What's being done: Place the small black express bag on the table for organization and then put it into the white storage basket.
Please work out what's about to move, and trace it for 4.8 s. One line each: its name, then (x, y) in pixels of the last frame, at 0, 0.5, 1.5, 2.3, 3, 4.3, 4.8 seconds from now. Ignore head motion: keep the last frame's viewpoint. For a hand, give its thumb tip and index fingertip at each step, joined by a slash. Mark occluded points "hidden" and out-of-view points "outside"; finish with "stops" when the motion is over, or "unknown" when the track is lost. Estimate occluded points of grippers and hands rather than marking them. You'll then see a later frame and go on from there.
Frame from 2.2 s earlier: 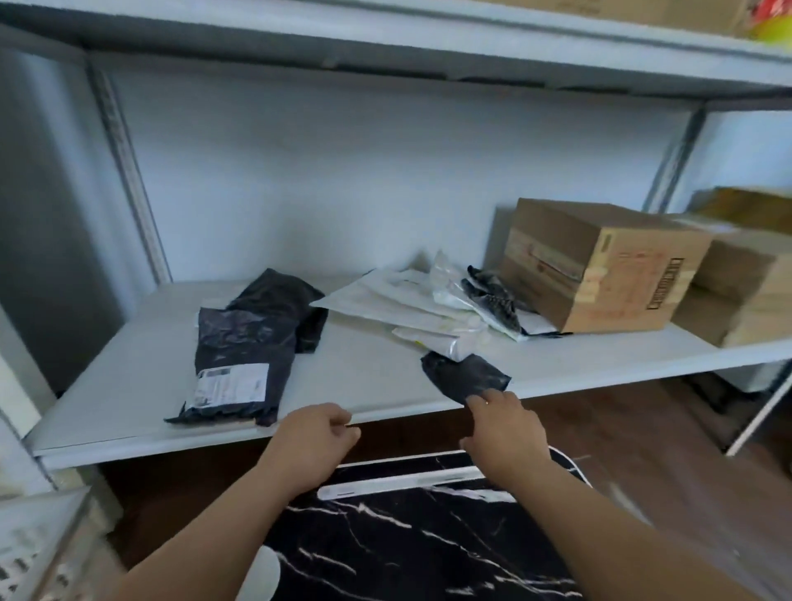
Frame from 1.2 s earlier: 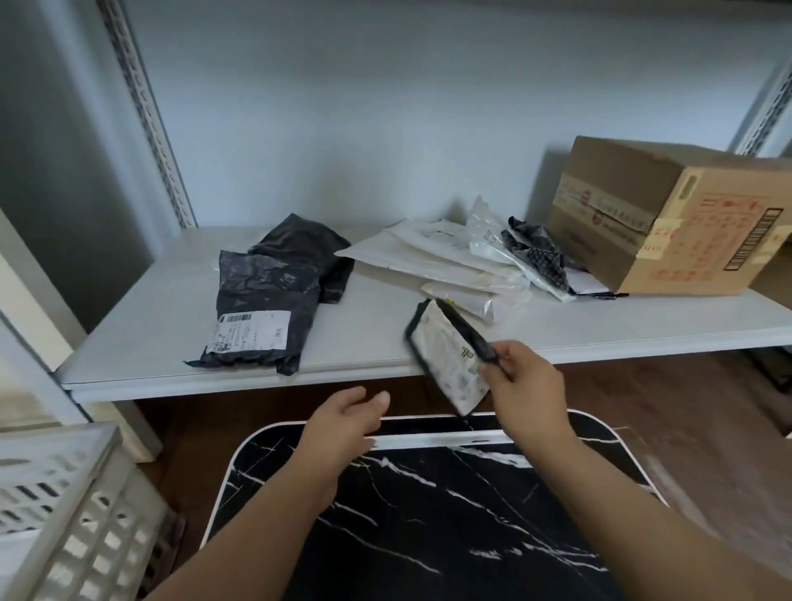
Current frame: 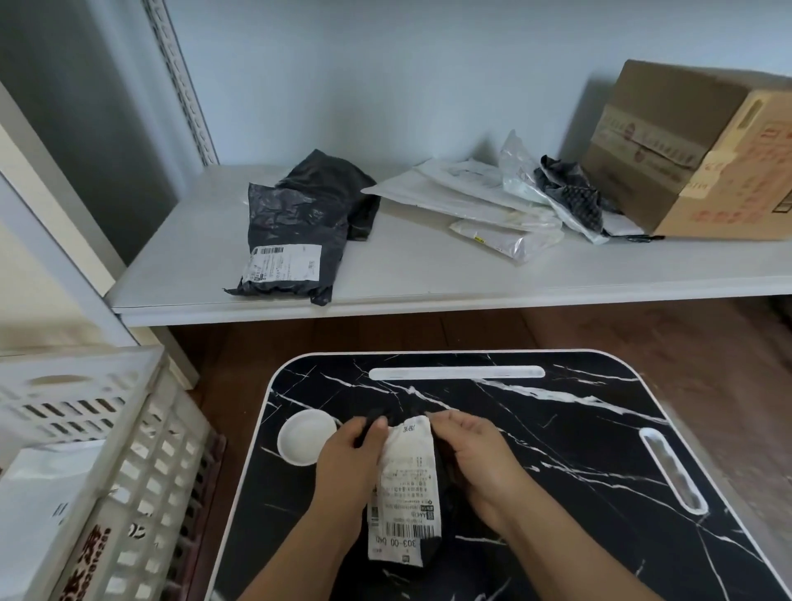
small black express bag: (406, 492) (429, 487) (399, 450) (427, 493) (399, 462) (412, 473) (414, 480)
left hand: (381, 415)/(387, 438) (375, 405)/(385, 427) (341, 429)/(340, 423) (391, 443)/(377, 460) (388, 419)/(382, 424) (406, 465)/(404, 437) (394, 462)/(382, 439)
right hand: (418, 415)/(412, 432) (472, 404)/(466, 423) (446, 449)/(436, 449) (450, 405)/(462, 424) (437, 414)/(444, 419) (413, 467)/(418, 436) (419, 464)/(425, 423)

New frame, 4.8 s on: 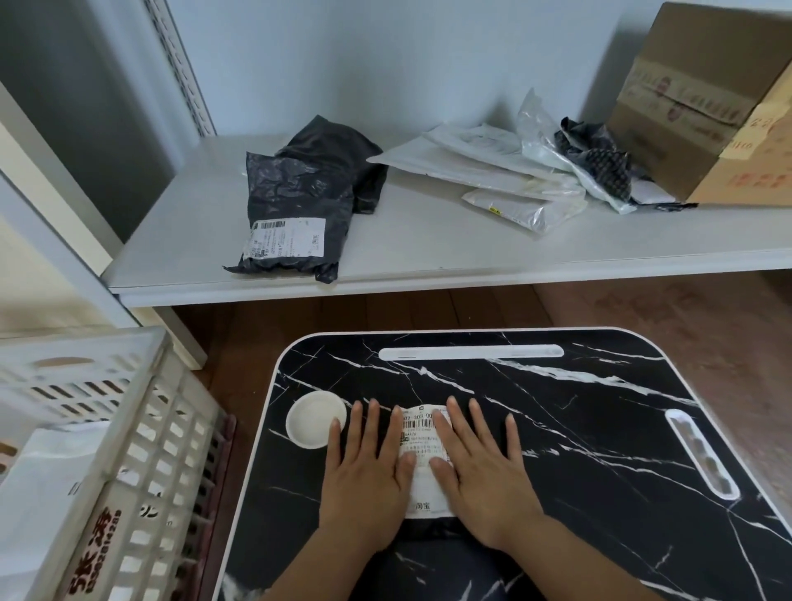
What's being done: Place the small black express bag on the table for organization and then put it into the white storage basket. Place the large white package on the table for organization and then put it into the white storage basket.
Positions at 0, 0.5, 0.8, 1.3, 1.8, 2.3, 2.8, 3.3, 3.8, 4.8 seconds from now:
small black express bag: (424, 466) (416, 444) (358, 425) (19, 432) outside outside outside outside hidden hidden
left hand: (403, 446)/(390, 422) (406, 422)/(404, 410) (361, 404)/(366, 373) (53, 351)/(66, 371) outside outside outside outside (13, 378)/(34, 378) (436, 224)/(428, 233)
right hand: (430, 449)/(435, 406) (414, 401)/(426, 408) (374, 375)/(368, 367) (66, 347)/(76, 356) outside outside outside (6, 581)/(27, 560) (104, 397)/(124, 376) (565, 219)/(556, 203)

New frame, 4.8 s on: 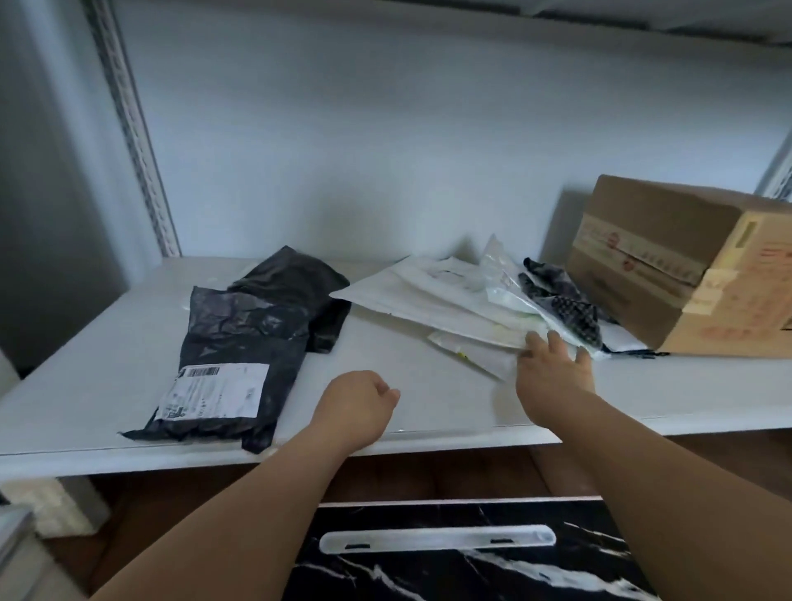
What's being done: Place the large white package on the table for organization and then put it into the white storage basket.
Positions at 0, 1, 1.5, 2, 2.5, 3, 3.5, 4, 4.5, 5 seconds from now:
large white package: (408, 302) (223, 550) outside (270, 587) (295, 565) outside outside outside outside outside
white bubble bag: (464, 286) (353, 449) (430, 575) (449, 462) (465, 367) stops
left hand: (395, 382)/(387, 387) outside outside unknown
right hand: (538, 377)/(526, 355) (415, 496)/(475, 507) outside unknown

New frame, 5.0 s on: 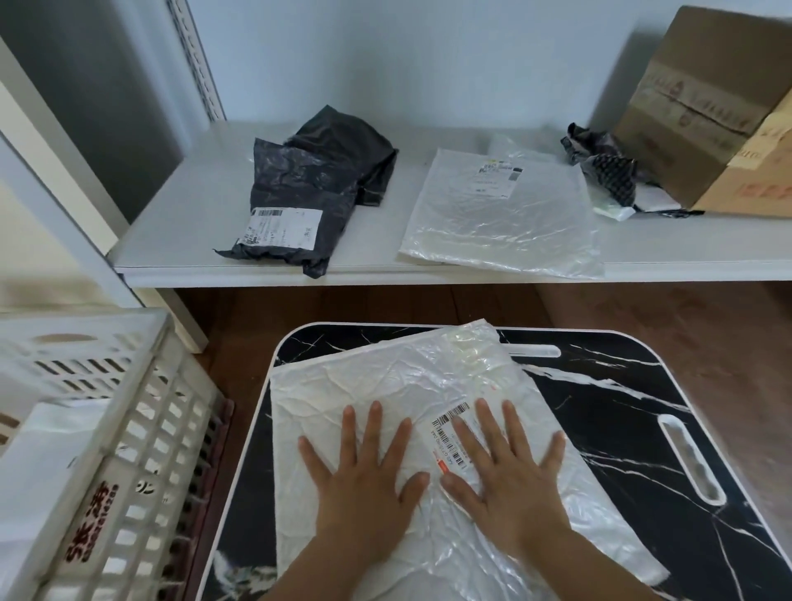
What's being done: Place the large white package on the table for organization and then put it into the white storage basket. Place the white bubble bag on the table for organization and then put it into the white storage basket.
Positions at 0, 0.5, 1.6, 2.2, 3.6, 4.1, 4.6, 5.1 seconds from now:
large white package: (431, 477) (403, 491) outside outside (54, 577) (2, 528) stops
left hand: (429, 472)/(410, 431) (272, 455)/(261, 462) outside outside (69, 553)/(59, 476) (30, 406)/(22, 367) (293, 296)/(284, 244) (435, 277)/(401, 254)
right hand: (439, 474)/(450, 423) (501, 426)/(520, 421) outside outside (80, 559)/(107, 534) (78, 384)/(95, 358) (415, 308)/(432, 289) (504, 294)/(510, 249)

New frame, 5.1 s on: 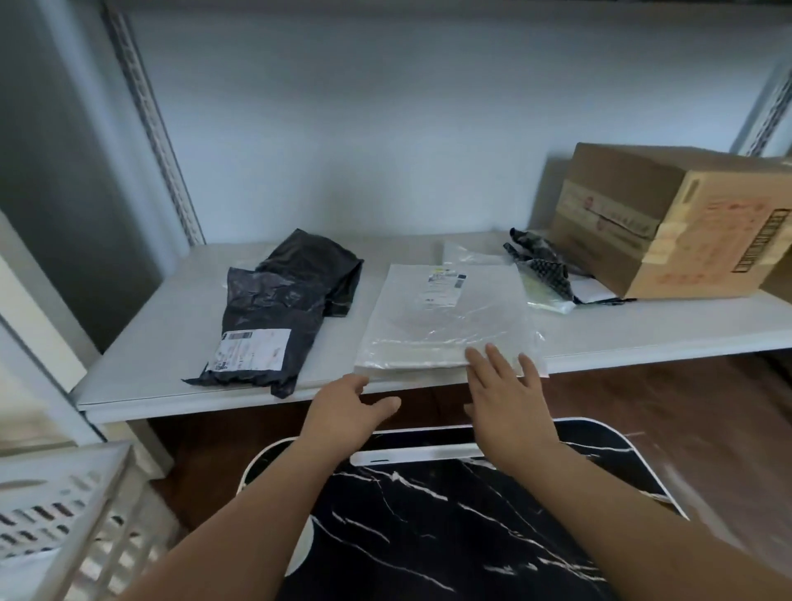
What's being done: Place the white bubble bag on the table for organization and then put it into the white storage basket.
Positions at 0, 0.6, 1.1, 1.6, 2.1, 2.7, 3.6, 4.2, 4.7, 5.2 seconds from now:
white bubble bag: (448, 317) (412, 494) (407, 542) (421, 528) (432, 563) (432, 583) (424, 592) (426, 579) outside (309, 452)
left hand: (398, 394)/(366, 370) (299, 503)/(303, 495) (304, 517)/(293, 501) (413, 552)/(400, 519) (409, 550)/(401, 526) (405, 530)/(397, 485) outside/(396, 552) (393, 590)/(370, 522) (325, 531)/(334, 510) (148, 421)/(43, 344)
right hand: (466, 402)/(467, 357) (473, 446)/(527, 398) (444, 509)/(491, 458) (409, 528)/(407, 478) (419, 544)/(426, 516) (409, 525)/(416, 497) outside/(412, 587) (426, 588)/(449, 514) (434, 564)/(481, 454) (326, 405)/(334, 412)

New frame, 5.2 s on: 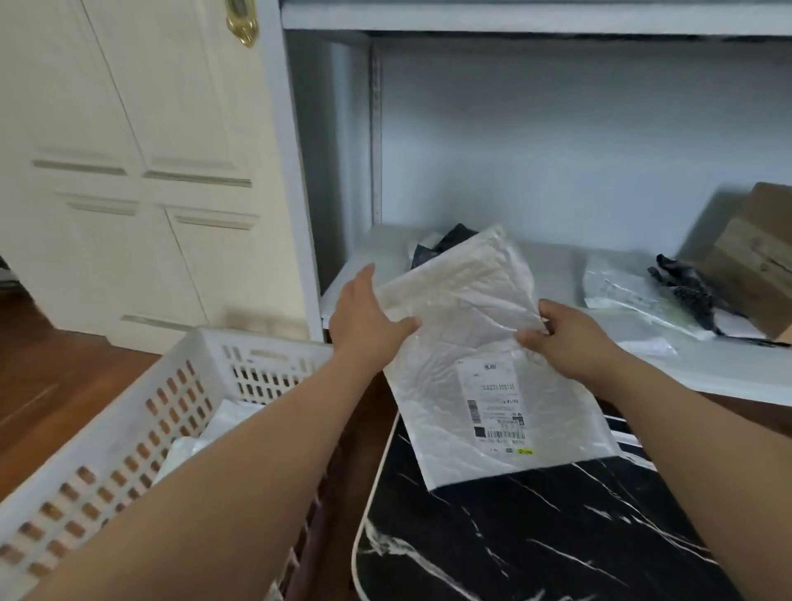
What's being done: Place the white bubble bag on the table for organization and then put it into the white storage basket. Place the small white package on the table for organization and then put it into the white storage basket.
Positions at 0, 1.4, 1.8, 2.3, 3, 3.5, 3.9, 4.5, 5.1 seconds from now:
white bubble bag: (483, 366) (199, 419) (237, 444) (241, 437) (247, 448) (267, 410) stops
small white package: (641, 343) (641, 343) (641, 343) (641, 343) (641, 343) (641, 343) (641, 343) (641, 343) (500, 397)
right hand: (516, 332)/(524, 335) (247, 376)/(256, 355) (269, 437)/(270, 427) (270, 446)/(275, 436) (266, 427)/(263, 419) (345, 378)/(349, 365) (539, 358)/(545, 347) (596, 368)/(587, 339) (577, 386)/(570, 413)

